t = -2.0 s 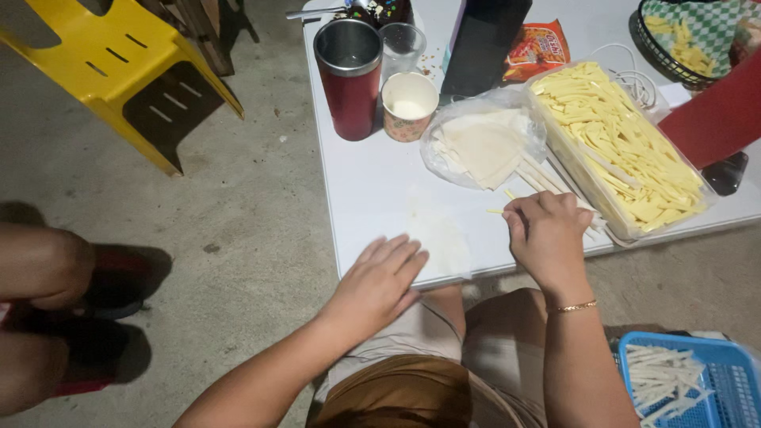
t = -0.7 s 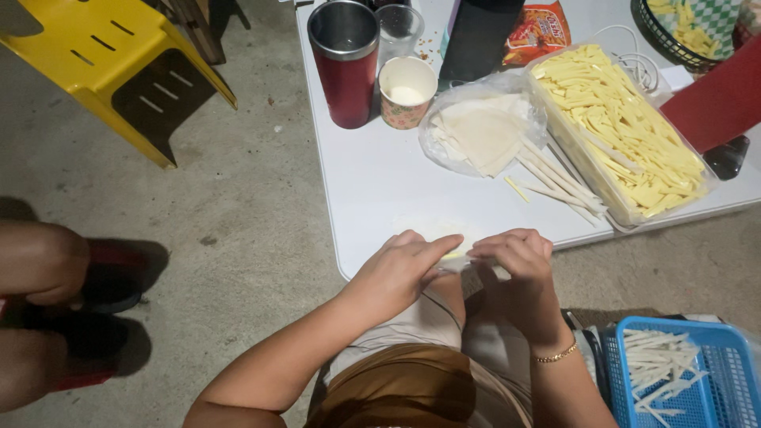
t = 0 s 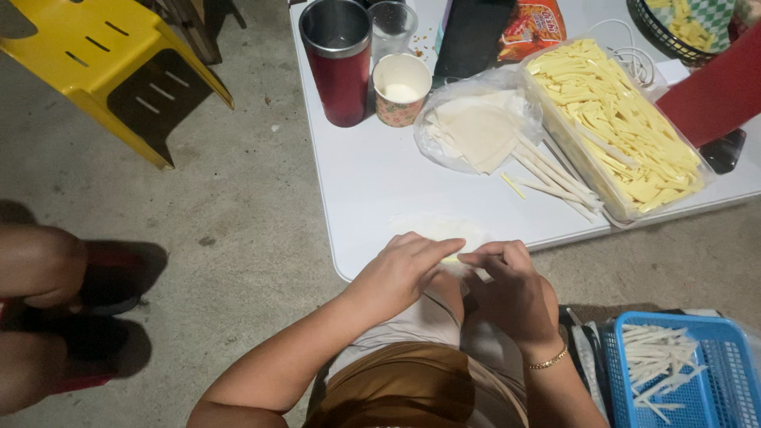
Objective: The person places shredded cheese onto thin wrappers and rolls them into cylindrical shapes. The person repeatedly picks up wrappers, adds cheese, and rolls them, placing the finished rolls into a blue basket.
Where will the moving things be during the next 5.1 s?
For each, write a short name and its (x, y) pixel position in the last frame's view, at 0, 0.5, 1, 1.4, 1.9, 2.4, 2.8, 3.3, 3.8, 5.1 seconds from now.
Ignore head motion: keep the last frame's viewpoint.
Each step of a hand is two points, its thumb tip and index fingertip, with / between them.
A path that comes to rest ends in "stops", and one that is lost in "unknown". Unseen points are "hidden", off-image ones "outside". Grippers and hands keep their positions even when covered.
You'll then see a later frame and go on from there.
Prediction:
left hand: (439, 273)/(462, 241) (443, 257)/(459, 220) (451, 269)/(444, 255) (443, 266)/(438, 260) (445, 250)/(430, 252) (443, 241)/(441, 246) (426, 262)/(444, 247) (430, 261)/(443, 245) (432, 258)/(444, 239) (449, 266)/(447, 230)
right hand: (465, 275)/(466, 255) (467, 267)/(468, 263) (454, 265)/(456, 254) (455, 267)/(458, 257) (460, 254)/(461, 252) (456, 259)/(462, 253) (463, 255)/(461, 244) (470, 255)/(460, 240) (468, 251)/(461, 237) (376, 100)/(381, 76)

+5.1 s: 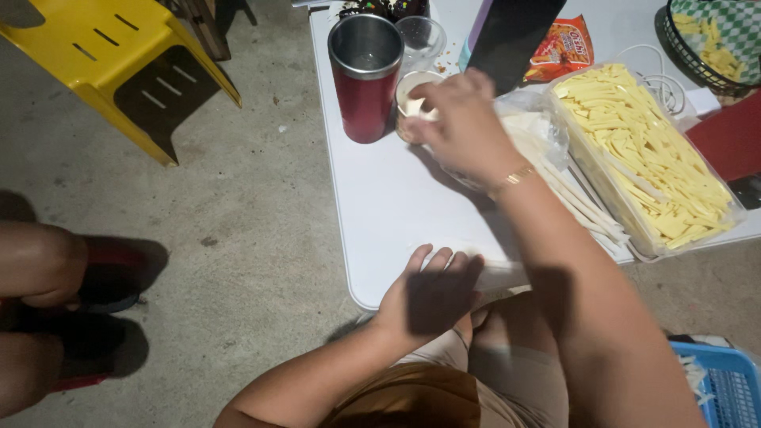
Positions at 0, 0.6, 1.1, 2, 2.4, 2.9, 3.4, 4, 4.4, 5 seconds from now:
thin white spring roll wrapper: (478, 269) (470, 263) (475, 269) (484, 259) (483, 252) (483, 238) (479, 272) hidden hidden hidden
left hand: (474, 297)/(474, 259) (474, 294)/(471, 263) (472, 295)/(465, 263) (458, 273)/(473, 257) (459, 267)/(475, 243) (465, 255)/(472, 213) (491, 350)/(491, 279) (540, 258)/(537, 171) (519, 204)/(520, 177) (508, 198)/(511, 179)
right hand: (410, 124)/(416, 99) (478, 281)/(454, 233) (475, 293)/(450, 237) (491, 272)/(488, 257) (495, 269)/(490, 246) (496, 256)/(493, 221) (506, 291)/(508, 279) (507, 254)/(509, 241) (614, 206)/(626, 195) (547, 223)/(551, 219)

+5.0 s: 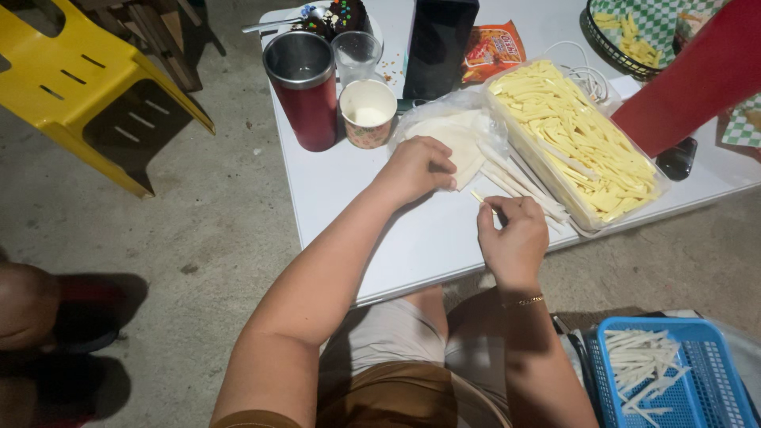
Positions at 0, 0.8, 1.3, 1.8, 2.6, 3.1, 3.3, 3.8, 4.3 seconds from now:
thin white spring roll wrapper: (459, 152) (459, 144) (422, 245) (405, 248) (411, 253) (434, 254) (435, 253) (416, 250) (413, 248)
yellow cheese strip: (479, 199) (480, 197) (476, 197) (406, 257) hidden hidden hidden hidden hidden
left hand: (450, 187)/(451, 170) (432, 145)/(451, 128) (404, 280)/(425, 262) (409, 299)/(419, 284) (404, 292)/(406, 280) (414, 266)/(421, 234) (412, 266)/(418, 232) (409, 275)/(402, 268) (406, 262)/(386, 267)
right hand: (484, 206)/(488, 203) (484, 208)/(490, 202) (485, 205)/(489, 205) (417, 265)/(416, 260) (436, 293)/(420, 274) (433, 274)/(437, 261) (425, 280)/(425, 271) (421, 275)/(422, 269) (420, 264)/(431, 263)

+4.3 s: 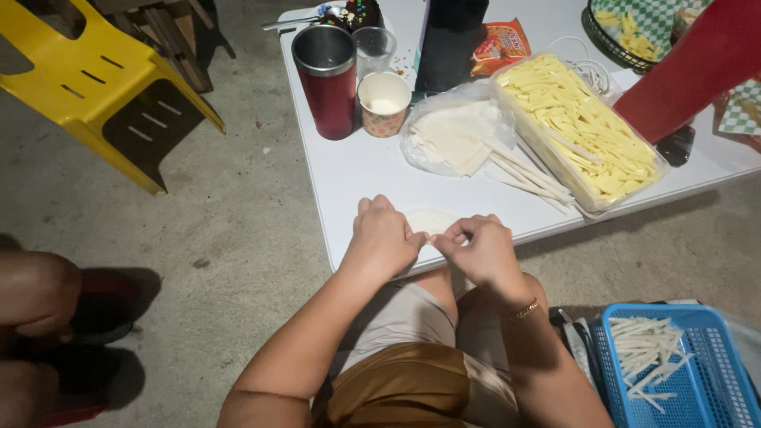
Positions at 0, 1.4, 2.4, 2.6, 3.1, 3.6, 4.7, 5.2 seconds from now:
left hand: (425, 239)/(405, 243) (429, 252)/(421, 217) (433, 251)/(422, 217) (433, 251)/(421, 224) (431, 251)/(423, 221) stops
right hand: (437, 241)/(447, 241) (427, 164)/(417, 131) (437, 233)/(423, 213) (441, 241)/(429, 234) (440, 238)/(422, 220) (432, 237)/(418, 222) (350, 129)/(373, 105) (358, 112)/(380, 99)

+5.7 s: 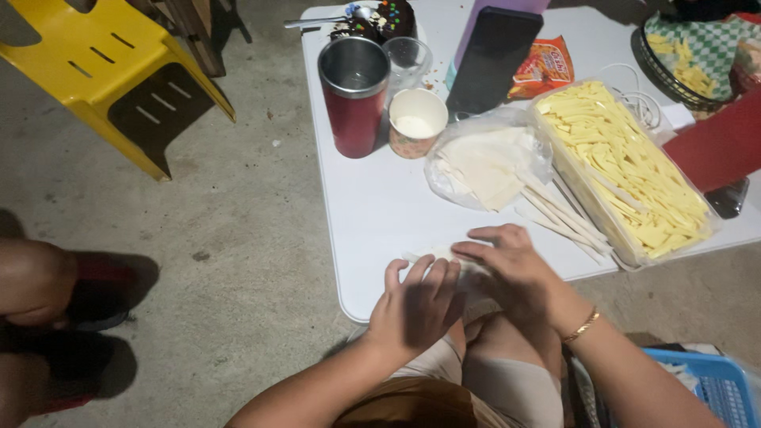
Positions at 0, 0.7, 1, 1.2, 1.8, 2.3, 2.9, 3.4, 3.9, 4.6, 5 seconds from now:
thin white spring roll wrapper: (453, 258) (467, 263) (466, 268) (465, 263) (464, 249) (471, 283) (487, 265) (495, 288) hidden hidden hidden
left hand: (461, 300)/(453, 263) (437, 297)/(459, 264) (442, 277)/(461, 263) (443, 279)/(455, 265) (449, 267)/(457, 233) (438, 294)/(456, 275) (502, 324)/(476, 229) (477, 351)/(491, 282) (529, 262)/(515, 166) (498, 176)/(496, 173) (483, 187)/(493, 170)
right hand: (471, 278)/(455, 245) (482, 284)/(484, 262) (472, 276)/(471, 268) (477, 275)/(471, 260) (474, 271)/(470, 239) (484, 290)/(485, 275) (502, 286)/(505, 263) (507, 302)/(506, 286) (513, 273)/(506, 255) (646, 179)/(651, 173) (639, 163)/(647, 163)

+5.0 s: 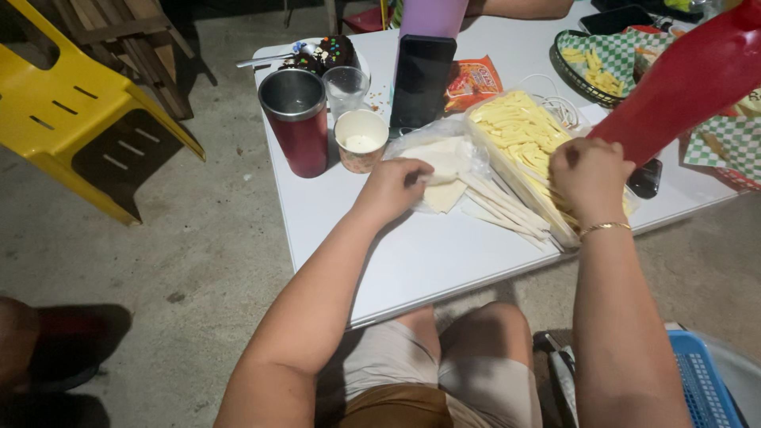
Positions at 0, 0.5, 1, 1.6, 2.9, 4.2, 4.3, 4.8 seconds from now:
thin white spring roll wrapper: (439, 164) (437, 168) (435, 170) (434, 172) (439, 171) (434, 170) (425, 161) (406, 257)
yellow cheese strip: hidden (485, 197) (432, 222) (427, 224) (435, 229) (416, 217) (416, 216) (424, 215)
left hand: (421, 187)/(428, 172) (426, 195)/(426, 190) (421, 197)/(423, 193) (421, 196)/(422, 193) (429, 192)/(423, 187) (419, 153)/(422, 151) (404, 135)/(408, 132) (416, 252)/(405, 222)
right hand: (557, 155)/(564, 155) (489, 203)/(493, 198) (439, 225)/(442, 221) (435, 227)/(437, 222) (443, 235)/(446, 230) (425, 216)/(426, 212) (425, 216)/(428, 212) (432, 216)/(436, 211)

